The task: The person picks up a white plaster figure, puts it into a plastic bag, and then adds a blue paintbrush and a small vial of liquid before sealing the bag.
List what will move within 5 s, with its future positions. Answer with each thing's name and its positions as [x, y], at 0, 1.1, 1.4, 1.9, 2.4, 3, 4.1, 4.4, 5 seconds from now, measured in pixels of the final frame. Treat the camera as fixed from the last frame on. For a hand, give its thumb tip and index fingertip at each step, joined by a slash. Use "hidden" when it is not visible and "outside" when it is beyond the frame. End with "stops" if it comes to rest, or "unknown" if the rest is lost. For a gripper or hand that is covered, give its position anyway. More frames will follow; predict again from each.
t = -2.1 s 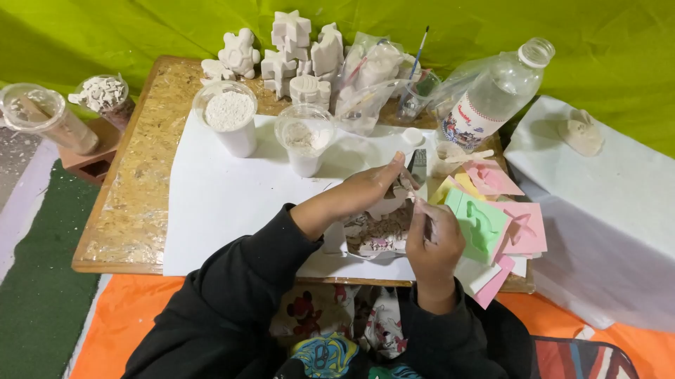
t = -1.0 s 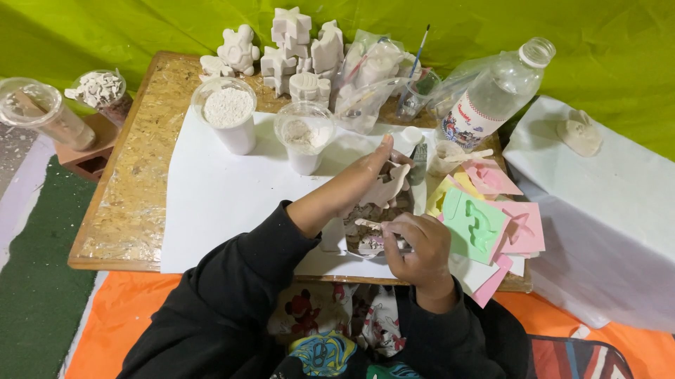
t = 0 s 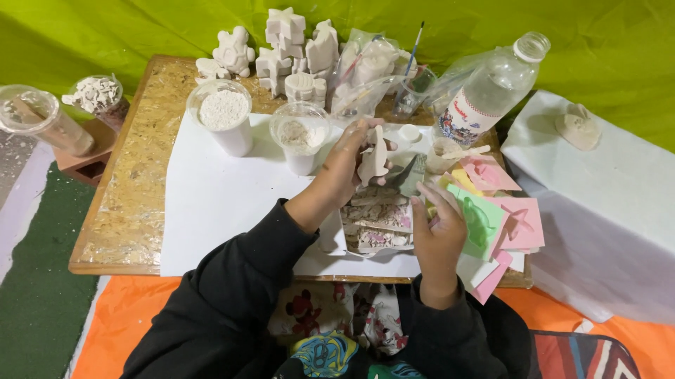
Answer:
white dolphin-shaped plaster figure: [374, 157] [412, 170] [403, 162] [399, 165] [410, 173] [414, 175] [412, 188] [408, 177] [413, 180]
gray piece of sandpaper: [409, 175] [433, 193] [422, 195] [426, 193] [432, 201] [443, 215] [428, 202] [420, 194] [411, 199]
left hand: [368, 123]/[387, 124] [405, 171]/[414, 138] [399, 163]/[406, 132] [397, 162]/[400, 133] [402, 167]/[413, 141] [403, 171]/[419, 142] [405, 179]/[427, 161] [396, 168]/[414, 160] [397, 167]/[419, 160]
right hand: [414, 197]/[417, 182] [399, 205]/[420, 193] [389, 215]/[415, 187] [427, 203]/[427, 219] [432, 207]/[431, 221] [420, 221]/[438, 225] [423, 202]/[418, 204] [396, 211]/[399, 186] [396, 214]/[387, 192]

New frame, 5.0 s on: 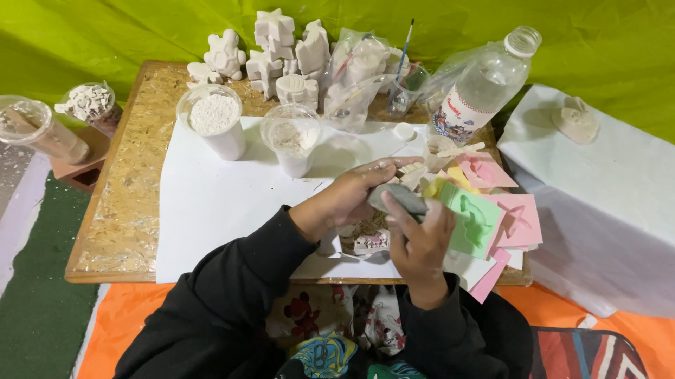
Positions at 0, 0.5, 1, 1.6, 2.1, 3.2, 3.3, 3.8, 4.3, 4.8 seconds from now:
white dolphin-shaped plaster figure: [407, 179] [406, 180] [395, 195] [394, 194] [391, 191] [389, 204] [390, 203] [384, 197] [378, 197] [389, 190]
gray piece of sandpaper: [399, 200] [393, 203] [425, 193] [419, 193] [415, 196] [431, 194] [435, 192] [418, 194] [406, 199] [391, 205]
left hand: [391, 166]/[413, 159] [389, 168]/[411, 159] [393, 171]/[415, 164] [393, 175]/[417, 163] [389, 169]/[415, 163] [389, 182]/[402, 183] [389, 179]/[399, 186] [387, 175]/[399, 181] [386, 173]/[395, 178] [382, 173]/[393, 175]
right hand: [390, 214]/[380, 193] [382, 220]/[376, 197] [406, 208]/[407, 182] [399, 212]/[398, 187] [400, 211]/[396, 190] [413, 208]/[412, 185] [417, 206]/[415, 182] [398, 211]/[395, 186] [389, 217]/[385, 194] [377, 222]/[369, 200]

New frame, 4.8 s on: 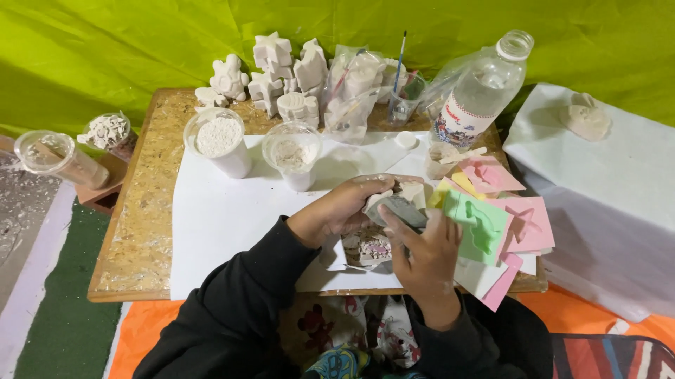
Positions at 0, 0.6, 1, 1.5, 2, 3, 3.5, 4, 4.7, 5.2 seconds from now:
white dolphin-shaped plaster figure: [399, 196] [394, 210] [395, 210] [397, 210] [396, 194] [383, 191] [388, 203] [387, 205] [396, 190] [387, 187]
gray piece of sandpaper: [399, 212] [436, 202] [436, 203] [440, 198] [407, 206] [409, 199] [430, 192] [420, 199] [391, 214] [395, 213]
left hand: [391, 179]/[402, 181] [398, 187]/[408, 184] [401, 187]/[412, 185] [398, 184]/[407, 184] [394, 176]/[407, 174] [380, 174]/[400, 170] [385, 182]/[399, 173] [382, 188]/[392, 179] [391, 177]/[413, 171] [385, 167]/[408, 159]
right hand: [386, 229]/[377, 208] [421, 218]/[415, 191] [418, 220]/[415, 193] [422, 217]/[418, 191] [392, 226]/[384, 203] [395, 218]/[391, 193] [414, 207]/[413, 182] [402, 216]/[401, 192] [377, 229]/[370, 206] [381, 226]/[373, 203]

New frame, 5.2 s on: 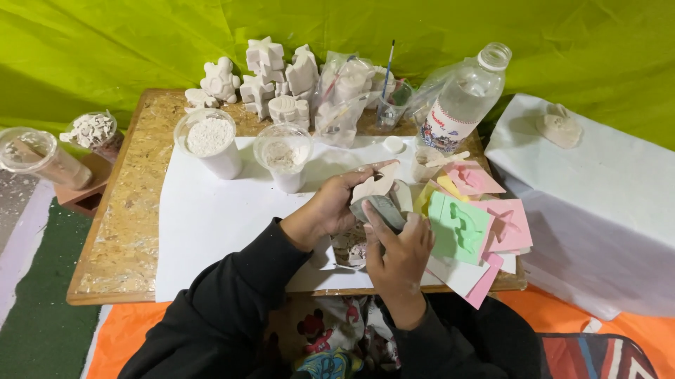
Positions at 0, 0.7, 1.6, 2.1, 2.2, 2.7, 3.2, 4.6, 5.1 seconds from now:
white dolphin-shaped plaster figure: [373, 188] [382, 200] [383, 194] [382, 196] [384, 196] [390, 202] [387, 197] [378, 213] [377, 218]
gray piece of sandpaper: [381, 212] [396, 207] [376, 218] [388, 212] [383, 216] [381, 218] [392, 212] [414, 205] [413, 213]
left hand: [371, 169]/[393, 161] [387, 183]/[407, 177] [378, 181]/[401, 175] [383, 182]/[400, 174] [383, 183]/[405, 178] [386, 188]/[406, 185] [383, 184]/[406, 179] [388, 190]/[410, 183] [392, 193]/[411, 193]
right hand: [368, 224]/[360, 202] [376, 222]/[374, 198] [360, 235]/[354, 213] [371, 230]/[367, 208] [368, 232]/[362, 213] [366, 233]/[357, 212] [381, 226]/[372, 206] [394, 218]/[390, 196] [399, 226]/[392, 205]

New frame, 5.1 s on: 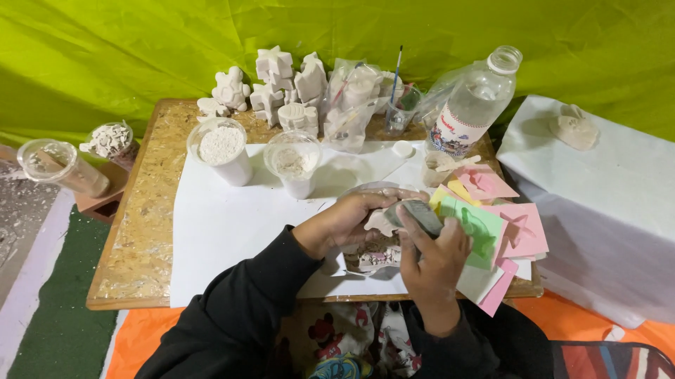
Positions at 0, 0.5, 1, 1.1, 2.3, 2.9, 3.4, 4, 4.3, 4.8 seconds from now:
white dolphin-shaped plaster figure: [381, 221] [381, 213] [380, 189] [383, 187] [397, 189] [400, 192] [398, 205] [387, 215] [377, 187] [377, 183]
gray piece of sandpaper: [417, 216] [410, 216] [419, 221] [431, 217] [392, 214] [407, 211] [404, 218] [425, 209] [389, 219] [423, 212]
left hand: [395, 196]/[415, 196] [387, 195]/[415, 192] [376, 174]/[399, 158] [372, 171]/[394, 159] [383, 182]/[401, 171] [390, 189]/[407, 178] [395, 194]/[416, 184] [390, 190]/[414, 181] [370, 171]/[392, 160] [370, 167]/[391, 152]
right hand: [403, 229]/[395, 209] [393, 238]/[393, 211] [400, 240]/[401, 216] [407, 232]/[409, 204] [375, 236]/[371, 211] [392, 231]/[384, 206] [391, 234]/[383, 206] [408, 223]/[407, 199] [377, 235]/[369, 214] [405, 231]/[406, 198]

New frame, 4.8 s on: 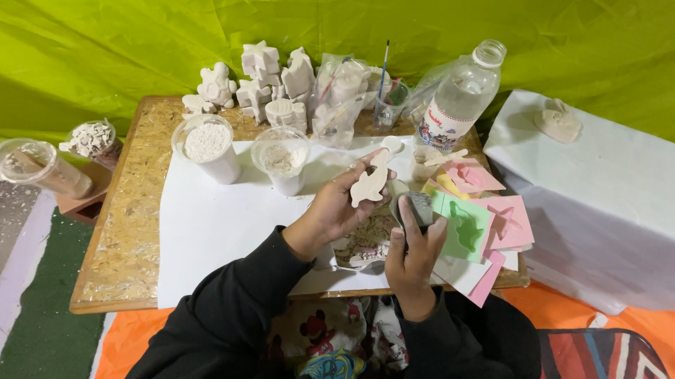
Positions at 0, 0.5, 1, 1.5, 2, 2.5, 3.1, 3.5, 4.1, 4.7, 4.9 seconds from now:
white dolphin-shaped plaster figure: [370, 181] [370, 179] [376, 184] [377, 187] [381, 219] [358, 181] [382, 191] [387, 182] [368, 185] [375, 214] [375, 213]
gray piece of sandpaper: [416, 208] [380, 214] [378, 214] [369, 227] [421, 208] [396, 201] [403, 205] [397, 208] hidden hidden hidden
left hand: [363, 165]/[384, 150] [358, 159]/[377, 145] [368, 167]/[386, 151] [368, 170]/[384, 155] [385, 193]/[410, 187] [348, 160]/[369, 140] [379, 182]/[396, 156] [385, 184]/[395, 154] [360, 158]/[381, 149] [379, 176]/[390, 201] [379, 173]/[392, 202]
right hand: [398, 228]/[398, 195] [368, 235]/[360, 207] [371, 240]/[359, 207] [363, 248]/[342, 223] [406, 224]/[403, 196] [371, 231]/[385, 205] [376, 236]/[384, 204] [369, 237]/[380, 205] [377, 225]/[396, 204] [391, 241]/[395, 197] [397, 239]/[416, 192]

